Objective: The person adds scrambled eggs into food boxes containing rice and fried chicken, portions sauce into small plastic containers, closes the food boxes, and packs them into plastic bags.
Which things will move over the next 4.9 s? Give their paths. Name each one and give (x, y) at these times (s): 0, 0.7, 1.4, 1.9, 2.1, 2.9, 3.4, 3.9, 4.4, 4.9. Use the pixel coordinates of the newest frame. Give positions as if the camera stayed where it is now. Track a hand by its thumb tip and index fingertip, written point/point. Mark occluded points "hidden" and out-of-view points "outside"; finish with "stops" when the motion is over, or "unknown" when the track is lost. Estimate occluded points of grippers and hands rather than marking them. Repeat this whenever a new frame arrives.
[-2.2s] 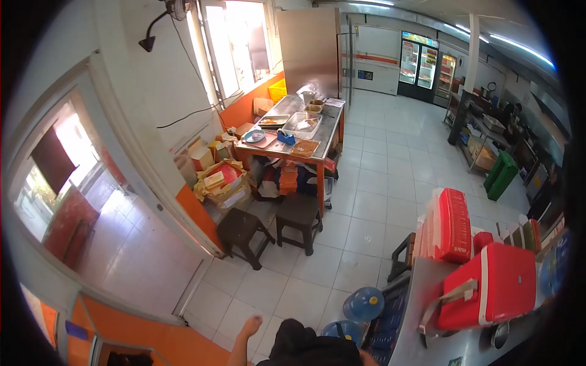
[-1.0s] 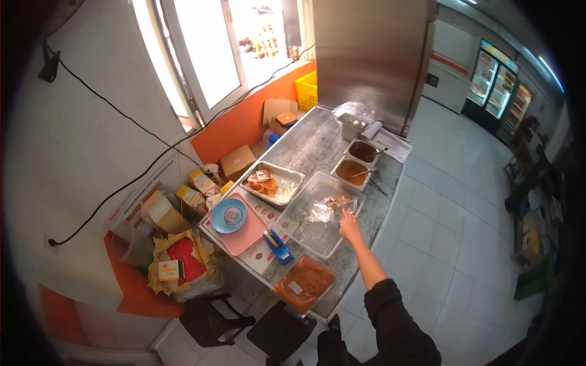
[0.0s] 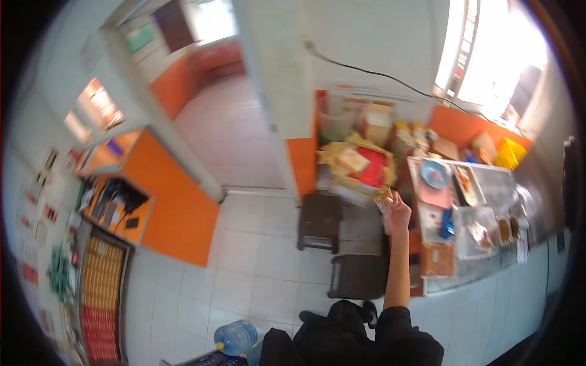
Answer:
small clear sauce packet: (384, 200) (146, 253) hidden hidden hidden hidden hidden hidden hidden hidden
left hand: (265, 339)/(265, 338) (219, 342)/(223, 345) (138, 335)/(143, 337) (128, 351)/(131, 352) (120, 356)/(123, 357) outside unknown
right hand: (397, 209)/(396, 200) (145, 253)/(144, 252) (135, 279)/(137, 278) (108, 296)/(108, 295) (90, 322)/(92, 322) (76, 356)/(76, 357) outside/(83, 365) (84, 363)/(86, 364) unknown

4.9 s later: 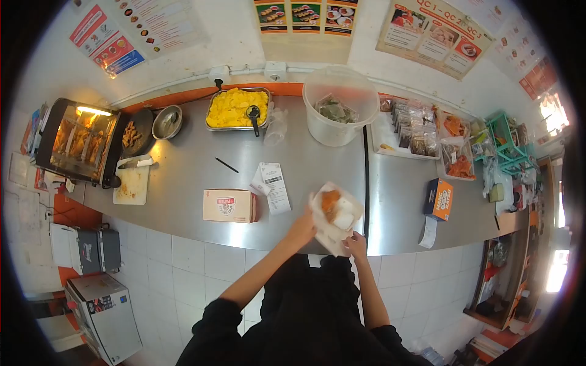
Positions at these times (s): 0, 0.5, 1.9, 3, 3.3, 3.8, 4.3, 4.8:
cream and red food box: (335, 215) (303, 236) (300, 227) (302, 228) (302, 232) (294, 220) (219, 205) (198, 197)
white paper receipts: (273, 187) (273, 187) (273, 187) (273, 187) (273, 187) (273, 187) (271, 178) (254, 179)
left hand: (319, 226)/(314, 211) (291, 258)/(273, 241) (281, 238)/(276, 223) (290, 217)/(287, 213) (296, 221)/(293, 216) (265, 226)/(261, 218) (209, 206)/(200, 203) (188, 204)/(188, 202)
right hand: (345, 236)/(345, 234) (329, 234)/(331, 237) (322, 241)/(330, 226) (320, 211)/(323, 212) (314, 218)/(317, 215) (306, 244)/(302, 208) (248, 193)/(253, 174) (251, 179)/(252, 174)

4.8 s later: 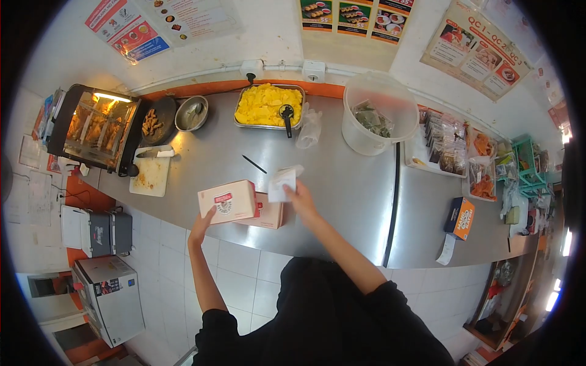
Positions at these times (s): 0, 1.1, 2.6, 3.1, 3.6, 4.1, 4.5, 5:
cream and red food box: (227, 202) (260, 210) hidden hidden (458, 228) stops
stack of cream and red food boxes: (265, 211) (288, 220) hidden hidden (426, 233) stops
white paper receipts: (284, 183) (269, 182) hidden hidden (507, 224) (507, 224) (507, 224) hidden
orange and navy food box with receipt: (461, 218) (461, 218) (463, 209) (448, 219) (455, 216) (498, 220) stops
clear plastic bag: hidden hidden hidden hidden (519, 213) (547, 222) (553, 242) (545, 263)
left hand: (214, 207)/(213, 203) (234, 201)/(248, 205) (506, 225)/(500, 216) (497, 215)/(488, 211) (494, 226)/(485, 223) (532, 232)/(530, 228) (552, 240)/(552, 238) (545, 230)/(546, 221)
right hand: (284, 187)/(285, 181) (288, 193)/(282, 195) (507, 270)/(503, 265) (524, 242)/(522, 240) (520, 219)/(521, 216) (549, 216)/(549, 215) (552, 250)/(555, 238) (545, 285)/(543, 285)

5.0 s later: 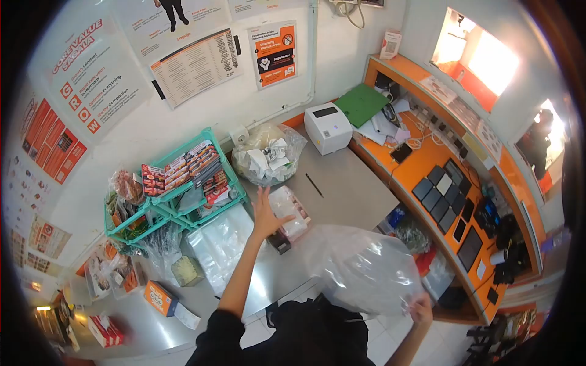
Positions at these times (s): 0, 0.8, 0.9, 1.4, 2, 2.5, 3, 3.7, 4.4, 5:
clear plastic bag: (362, 268) (423, 263) (422, 248) (387, 210) (372, 194) (428, 189) (441, 186) (445, 187) (380, 251) (293, 329)
left hand: (290, 217)/(279, 199) (312, 223)/(303, 208) (316, 222)/(305, 207) (389, 208)/(384, 197) (379, 167)/(369, 164) (421, 174)/(423, 174) (435, 178)/(434, 172) (451, 172)/(454, 165) (381, 264)/(381, 255) (302, 354)/(267, 357)
right hand: (413, 305)/(409, 307) (436, 249)/(437, 243) (433, 237)/(433, 233) (390, 203)/(388, 197) (386, 180)/(385, 185) (449, 185)/(450, 183) (468, 181)/(470, 178) (459, 178)/(458, 173) (399, 216)/(396, 214) (283, 286)/(275, 285)

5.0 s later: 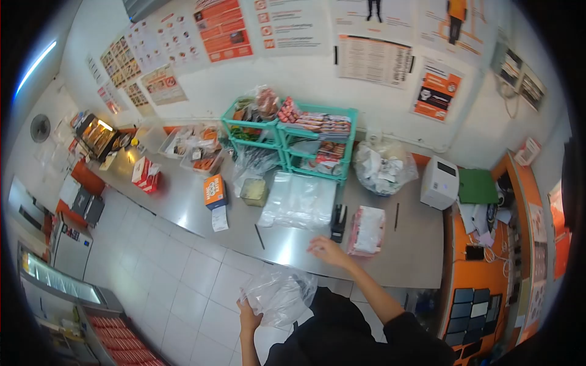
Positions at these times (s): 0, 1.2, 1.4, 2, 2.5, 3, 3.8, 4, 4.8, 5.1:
clear plastic bag: (279, 296) (243, 213) stops
clear plastic bag: hidden (301, 194) (290, 190) (138, 178) (109, 199) (111, 186) (128, 174) (124, 167) (165, 175) (171, 191)
left hand: (263, 315)/(241, 291) (215, 218)/(214, 210) (186, 225)/(187, 218) (137, 197)/(137, 184) (93, 211)/(96, 211) (103, 200)/(95, 193) (120, 186)/(118, 184) (122, 175)/(121, 161) (154, 174)/(157, 169) (160, 195)/(163, 182)
right hand: (311, 256)/(307, 250) (295, 216)/(295, 214) (295, 199)/(294, 199) (121, 188)/(126, 181) (126, 175)/(126, 183) (118, 182)/(120, 184) (142, 166)/(141, 160) (134, 164)/(132, 157) (181, 183)/(179, 177) (184, 200)/(191, 187)

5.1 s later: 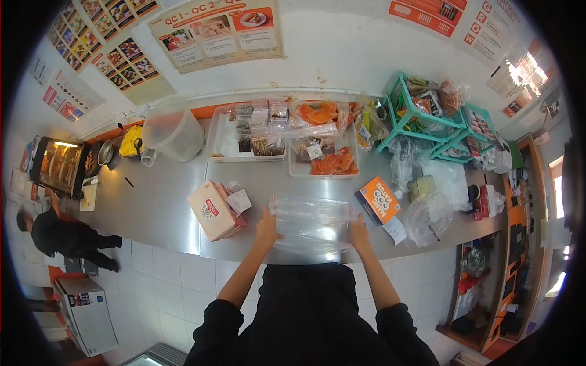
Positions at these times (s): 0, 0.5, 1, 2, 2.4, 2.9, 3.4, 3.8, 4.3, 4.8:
cream and red food box: (211, 210) (211, 210) (208, 204) (227, 214) (222, 225) (273, 244) (310, 224) stops
stack of cream and red food boxes: (234, 221) (234, 221) (219, 196) hidden hidden (277, 219) hidden hidden hidden (274, 232)
white paper receipts: (239, 200) (239, 200) (239, 200) (239, 200) (239, 200) (239, 200) (239, 200) (239, 200) (258, 196) (227, 249)
left hand: (283, 238)/(274, 213) (284, 237)/(278, 212) (223, 211)/(219, 198) (209, 183)/(219, 189) (198, 205)/(213, 210) (237, 220)/(255, 222) (285, 209)/(297, 212) (274, 199)/(271, 195) (256, 188)/(255, 185) (224, 261)/(224, 253)
right hand: (346, 230)/(350, 209) (322, 235)/(318, 230) (252, 217)/(253, 216) (251, 217)/(256, 213) (244, 219)/(232, 214) (308, 232)/(294, 228) (342, 214)/(329, 213) (337, 229)/(337, 225) (282, 255)/(280, 253) (219, 223)/(220, 221)

